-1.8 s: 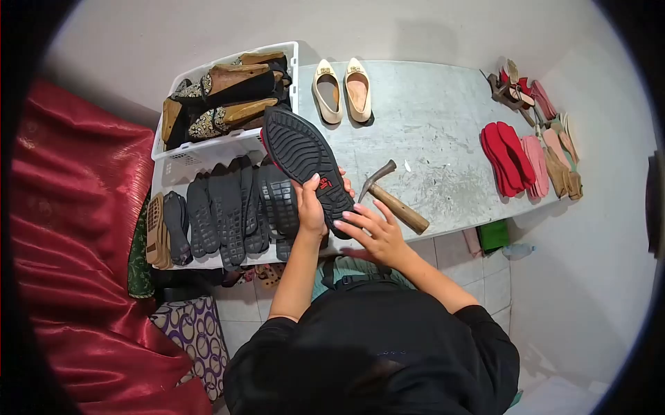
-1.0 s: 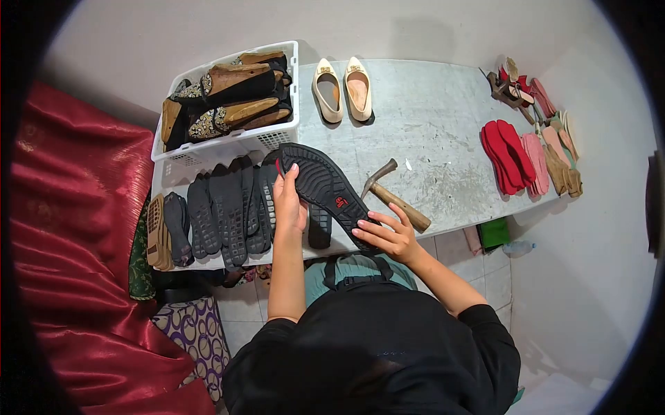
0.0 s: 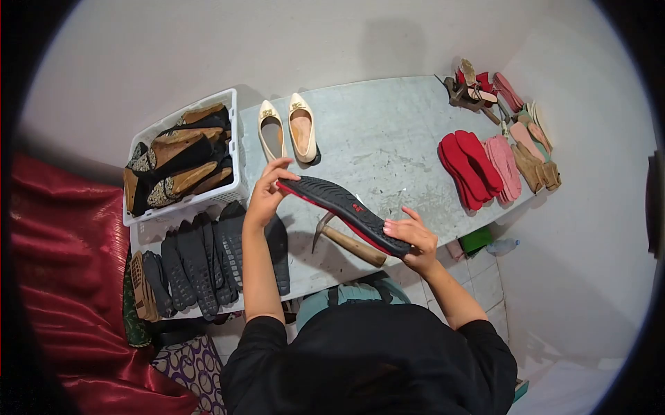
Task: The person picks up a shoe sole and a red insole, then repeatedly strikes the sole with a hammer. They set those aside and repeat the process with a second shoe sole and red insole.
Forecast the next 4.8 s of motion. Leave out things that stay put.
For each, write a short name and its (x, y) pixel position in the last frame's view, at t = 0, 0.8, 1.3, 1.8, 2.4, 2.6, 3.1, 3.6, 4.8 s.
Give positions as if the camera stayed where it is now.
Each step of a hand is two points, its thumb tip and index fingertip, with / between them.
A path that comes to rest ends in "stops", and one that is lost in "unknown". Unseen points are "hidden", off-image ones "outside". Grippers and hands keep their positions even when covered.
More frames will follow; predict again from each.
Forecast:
black sole with attached red insole: (345, 213) (353, 135) (340, 131) (346, 128) (340, 126) stops
red insole: (479, 162) (479, 162) (479, 162) (479, 162) (479, 162) (479, 162) (479, 162) (475, 156) (403, 191)
left hand: (294, 185)/(297, 176) (342, 101)/(335, 102) (335, 103)/(327, 100) (340, 106)/(338, 104) (366, 147)/(370, 134) (377, 207)/(382, 196) (410, 250)/(417, 248) (479, 221)/(483, 220) (390, 272)/(394, 268)
right hand: (388, 243)/(386, 230) (368, 154)/(369, 155) (348, 145)/(357, 150) (350, 146)/(361, 141) (387, 175)/(390, 169) (424, 212)/(428, 205) (451, 254)/(457, 246) (491, 183)/(500, 169) (461, 221)/(442, 206)

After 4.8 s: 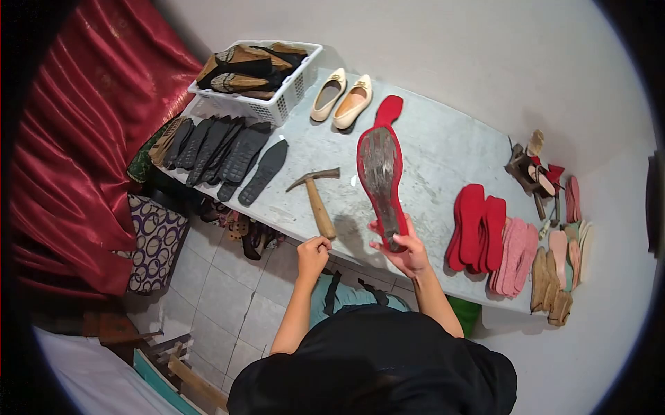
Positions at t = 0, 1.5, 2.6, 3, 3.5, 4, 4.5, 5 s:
red insole: (383, 187) (309, 165) (309, 164) (312, 168) (326, 162) (320, 159) (291, 153) (296, 151)
black rubber shoe sole: (264, 172) (264, 172) (253, 156) (261, 154) (281, 161) (290, 170) (291, 173) (300, 177)
left hand: (321, 244)/(327, 244) (242, 156)/(238, 141) (235, 133)/(251, 144) (237, 133)/(258, 140) (253, 137)/(270, 134) (259, 140)/(268, 129) (267, 143)/(281, 144) (283, 144)/(294, 147)
right hand: (401, 233)/(395, 209) (282, 168)/(276, 170) (294, 165)/(274, 167) (296, 168)/(275, 171) (294, 176)/(282, 171) (272, 182)/(280, 175) (261, 190)/(270, 184) (276, 204)/(285, 188)

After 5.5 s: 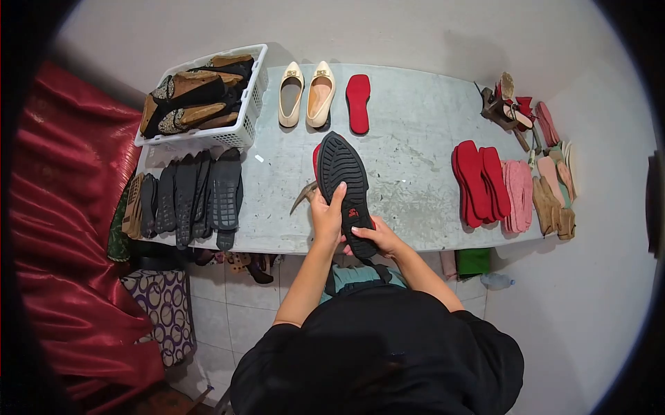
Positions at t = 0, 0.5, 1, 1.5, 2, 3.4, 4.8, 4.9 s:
red insole: (320, 173) (330, 190) (341, 209) (334, 222) (334, 227) (245, 167) (225, 169) (224, 169)
black rubber shoe sole: (347, 194) (359, 208) (372, 227) (361, 239) (337, 235) (268, 183) (247, 187) (247, 187)
hammer with wooden handle: (310, 197) (310, 197) (310, 197) (310, 197) (310, 197) (310, 197) (330, 192) (325, 186)
left hand: (343, 185)/(341, 177) (347, 195)/(349, 189) (355, 207)/(333, 198) (332, 197)/(324, 191) (295, 195)/(288, 186) (233, 165)/(225, 151) (238, 177)/(242, 172) (236, 177)/(236, 169)
right hand: (353, 231)/(347, 224) (378, 252)/(366, 229) (405, 237)/(380, 252) (394, 242)/(369, 266) (363, 268)/(350, 260) (274, 216)/(270, 209) (321, 203)/(329, 208) (310, 200)/(317, 204)

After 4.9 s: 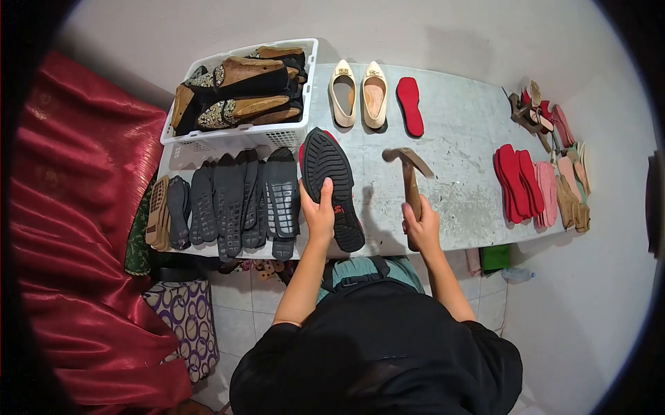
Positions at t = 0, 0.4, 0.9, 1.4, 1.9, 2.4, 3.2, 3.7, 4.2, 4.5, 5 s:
red insole: (306, 169) (297, 173) (296, 170) (308, 167) (344, 162) (423, 157) (473, 184) (485, 184) (481, 181) (478, 180) (488, 184)
black rubber shoe sole: (332, 190) (325, 199) (324, 198) (337, 198) (373, 197) (443, 192) (488, 215) (497, 216) (495, 211) (493, 210) (500, 213)
hammer with wooden handle: (412, 189) (356, 202) (356, 195) (370, 196) (415, 193) (478, 198) (517, 215) (520, 223) (531, 229) (519, 222) (527, 227)
left hand: (325, 179)/(318, 170) (320, 190)/(309, 179) (318, 188)/(309, 180) (334, 189)/(324, 182) (371, 185)/(360, 179) (443, 183)/(433, 175) (489, 208)/(479, 201) (500, 210)/(488, 203) (498, 207)/(487, 200) (495, 206)/(484, 199) (503, 211)/(492, 205)
right hand: (404, 203)/(406, 207) (359, 224)/(365, 210) (349, 223)/(359, 209) (363, 225)/(371, 213) (404, 218)/(406, 211) (469, 224)/(473, 212) (512, 241)/(512, 230) (518, 250)/(523, 235) (518, 256)/(523, 241) (509, 250)/(513, 236) (519, 252)/(524, 239)

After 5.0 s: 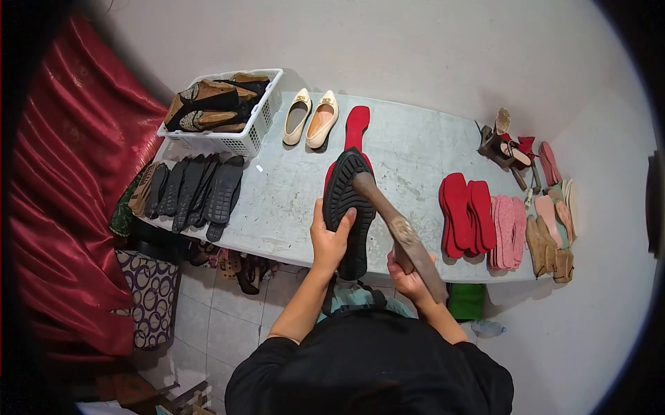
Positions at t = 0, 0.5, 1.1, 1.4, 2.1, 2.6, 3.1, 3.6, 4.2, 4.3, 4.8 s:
red insole: (329, 176) (326, 180) (302, 190) (282, 191) (267, 188) (234, 197) (230, 199) (243, 196) (260, 184) (260, 184) (274, 180)
black rubber shoe sole: (351, 211) (349, 219) (329, 226) (314, 226) (300, 221) (274, 224) (272, 226) (285, 225) (301, 218) (303, 217) (312, 213)
hammer with wooden handle: (402, 238) (393, 235) (381, 244) (371, 254) (352, 254) (336, 250) (330, 264) (335, 260) (349, 246) (352, 243) (337, 249)
left hand: (351, 207)/(342, 201) (351, 214)/(341, 208) (328, 219)/(319, 212) (311, 218)/(303, 212) (297, 215)/(286, 205) (266, 216)/(255, 208) (264, 218)/(249, 208) (275, 221)/(265, 208) (293, 227)/(294, 210) (312, 234)/(298, 208) (330, 234)/(304, 207)
right hand: (383, 263)/(392, 250) (381, 262)/(387, 249) (366, 271)/(373, 259) (358, 280)/(365, 266) (350, 276)/(357, 264) (338, 279)/(342, 265) (336, 292)/(339, 279) (340, 284)/(346, 274) (347, 275)/(355, 262) (351, 273)/(357, 261) (349, 279)/(354, 265)

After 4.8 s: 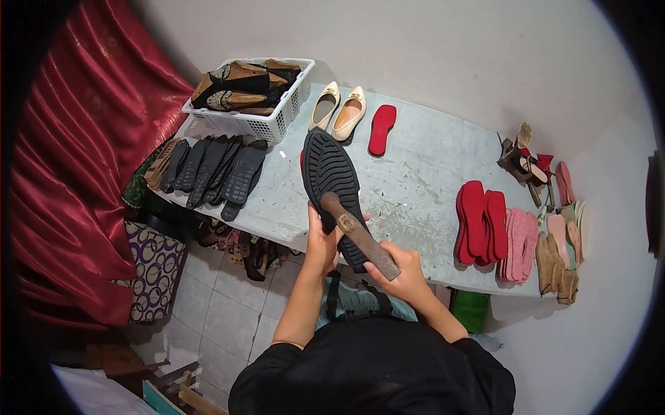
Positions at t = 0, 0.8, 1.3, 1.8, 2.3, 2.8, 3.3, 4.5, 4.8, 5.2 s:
red insole: (303, 161) (301, 160) (297, 157) (289, 147) (255, 109) (237, 93) (215, 102) stops
black rubber shoe sole: (338, 197) (336, 197) (330, 196) (318, 185) (280, 139) (255, 118) (236, 122) stops
hammer with wooden handle: (359, 236) (359, 237) (362, 231) (346, 213) (316, 168) (277, 154) (255, 165) (255, 155) (261, 167) (259, 178)
left hand: (353, 220)/(329, 191) (347, 216)/(324, 189) (343, 215)/(321, 187) (328, 200)/(308, 175) (280, 144)/(274, 130) (251, 122)/(253, 112) (233, 126)/(233, 118) stops
right hand: (368, 266)/(374, 253) (363, 268)/(369, 255) (360, 260)/(366, 246) (343, 241)/(352, 232) (305, 193)/(317, 189) (271, 175)/(282, 169) (249, 184)/(259, 181) (245, 177)/(257, 170) (248, 188)/(259, 184) (255, 199)/(265, 195)

